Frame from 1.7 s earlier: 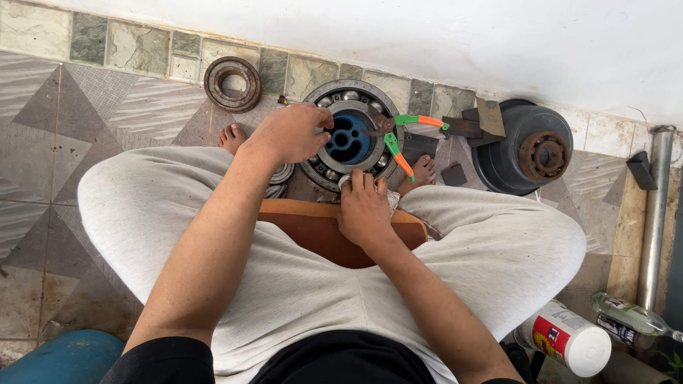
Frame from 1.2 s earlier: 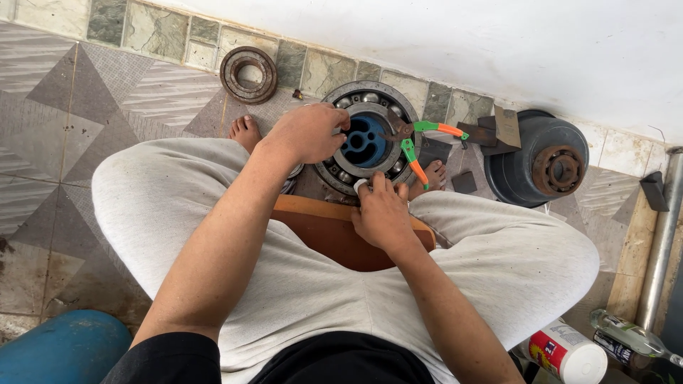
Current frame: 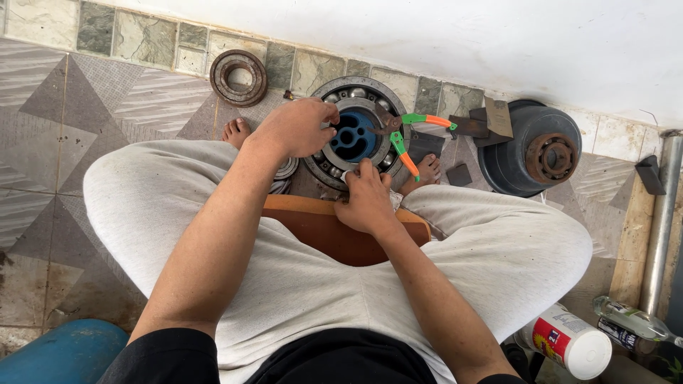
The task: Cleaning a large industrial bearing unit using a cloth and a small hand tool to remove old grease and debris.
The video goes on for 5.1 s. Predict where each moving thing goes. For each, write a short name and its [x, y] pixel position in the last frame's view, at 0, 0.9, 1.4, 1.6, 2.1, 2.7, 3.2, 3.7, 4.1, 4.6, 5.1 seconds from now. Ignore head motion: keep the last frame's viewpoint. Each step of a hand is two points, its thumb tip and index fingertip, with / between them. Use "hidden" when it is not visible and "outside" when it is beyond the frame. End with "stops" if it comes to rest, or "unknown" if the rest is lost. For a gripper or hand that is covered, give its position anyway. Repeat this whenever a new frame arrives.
white floral cloth rag: [374, 190] [355, 184] [356, 184] [356, 184] [370, 190] [353, 186] [352, 186] [385, 188] [355, 182] stops
right hand: [342, 205]/[351, 194] [361, 202]/[358, 193] [350, 206]/[358, 197] [348, 207]/[356, 193] [340, 215]/[348, 192] [331, 200]/[334, 182] [325, 194]/[329, 177] [381, 183]/[377, 172] [352, 207]/[357, 189] [351, 206]/[358, 184] [355, 208]/[360, 190]

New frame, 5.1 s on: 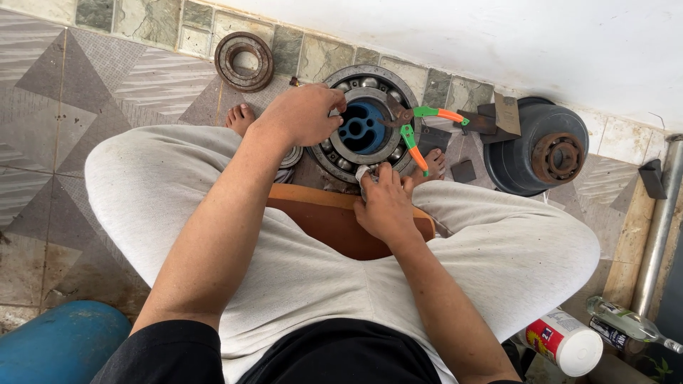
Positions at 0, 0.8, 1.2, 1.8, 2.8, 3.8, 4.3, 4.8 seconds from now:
white floral cloth rag: [364, 176] [360, 178] [358, 176] [361, 174] [361, 172] [379, 184] [380, 181] [367, 180]
right hand: [361, 201]/[366, 184] [362, 202]/[361, 180] [361, 200]/[360, 181] [358, 196]/[364, 183] [361, 192]/[364, 182] [352, 195]/[361, 192] [354, 172]/[367, 187] [338, 175]/[352, 187]

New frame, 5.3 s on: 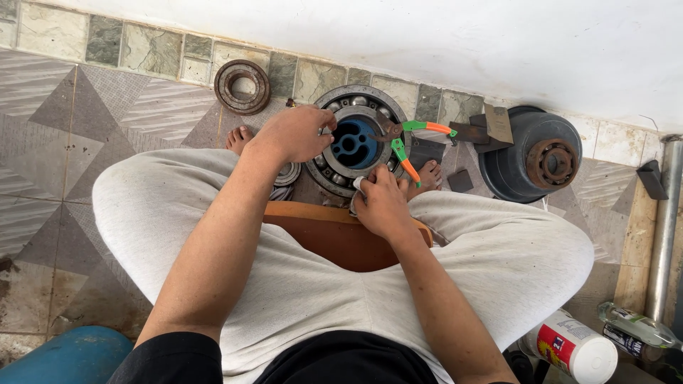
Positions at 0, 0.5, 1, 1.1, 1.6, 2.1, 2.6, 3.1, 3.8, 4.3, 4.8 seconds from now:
white floral cloth rag: [360, 190] [356, 193] [356, 193] [355, 195] [368, 197] [357, 190] [357, 190] [355, 189] [374, 194] [371, 196] [360, 191]
right hand: [358, 196]/[367, 201] [357, 211]/[361, 202] [354, 213]/[361, 207] [348, 212]/[358, 207] [340, 212]/[353, 209] [356, 210]/[363, 205] [358, 208]/[363, 201] [352, 209]/[359, 202] [342, 215]/[354, 209] [340, 222]/[352, 213] [334, 206]/[340, 193]

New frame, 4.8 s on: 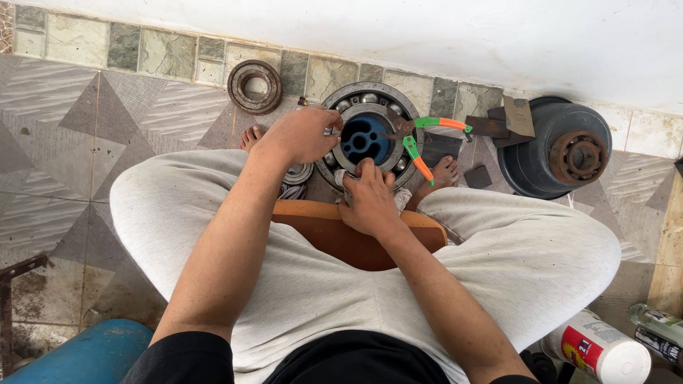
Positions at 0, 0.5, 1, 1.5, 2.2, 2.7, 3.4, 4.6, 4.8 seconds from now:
white floral cloth rag: [370, 190] [372, 190] [349, 184] [375, 197] [366, 187] [365, 188] [363, 191] [405, 170] [424, 161]
left hand: [337, 136]/[338, 130] [334, 137]/[337, 130] [335, 134]/[339, 126] [335, 134]/[337, 128] [334, 136]/[335, 129] [335, 136]/[337, 128] [338, 137]/[339, 131] [335, 108]/[327, 93] [330, 115]/[332, 96]
right hand: [344, 205]/[350, 192] [344, 203]/[346, 185] [350, 202]/[353, 191] [378, 202]/[384, 201] [361, 213]/[370, 191] [364, 212]/[371, 193] [362, 213]/[368, 199] [396, 174]/[408, 140] [430, 166]/[447, 127]

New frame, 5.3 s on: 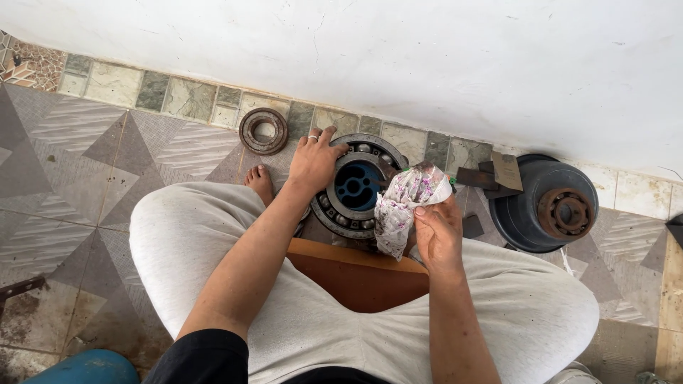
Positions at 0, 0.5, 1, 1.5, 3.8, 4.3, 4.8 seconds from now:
white floral cloth rag: [407, 206] [414, 203] [384, 214] [372, 185] [365, 222] stops
left hand: [330, 159]/[345, 150] [396, 209]/[388, 184] [365, 190]/[371, 185] [328, 167]/[338, 145] [317, 199]/[342, 187] stops
right hand: [417, 208]/[429, 177] [433, 210]/[441, 166] [422, 193]/[419, 186] [380, 185]/[387, 171] unknown

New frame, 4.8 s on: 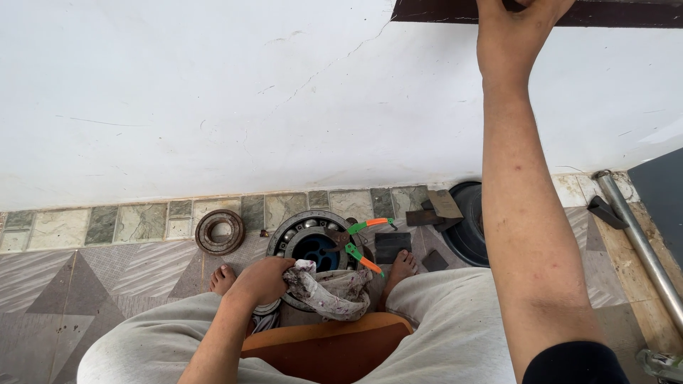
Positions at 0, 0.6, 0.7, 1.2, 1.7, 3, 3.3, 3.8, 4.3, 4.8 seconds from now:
white floral cloth rag: [327, 289] [312, 278] [315, 279] [373, 266] [379, 258] [364, 238] [361, 236] [354, 227] [349, 226] [337, 216]
left hand: [280, 281]/[298, 262] [294, 280]/[308, 255] [296, 281]/[301, 259] [308, 261]/[308, 236] [300, 254]/[294, 230] [302, 256]/[277, 229] stops

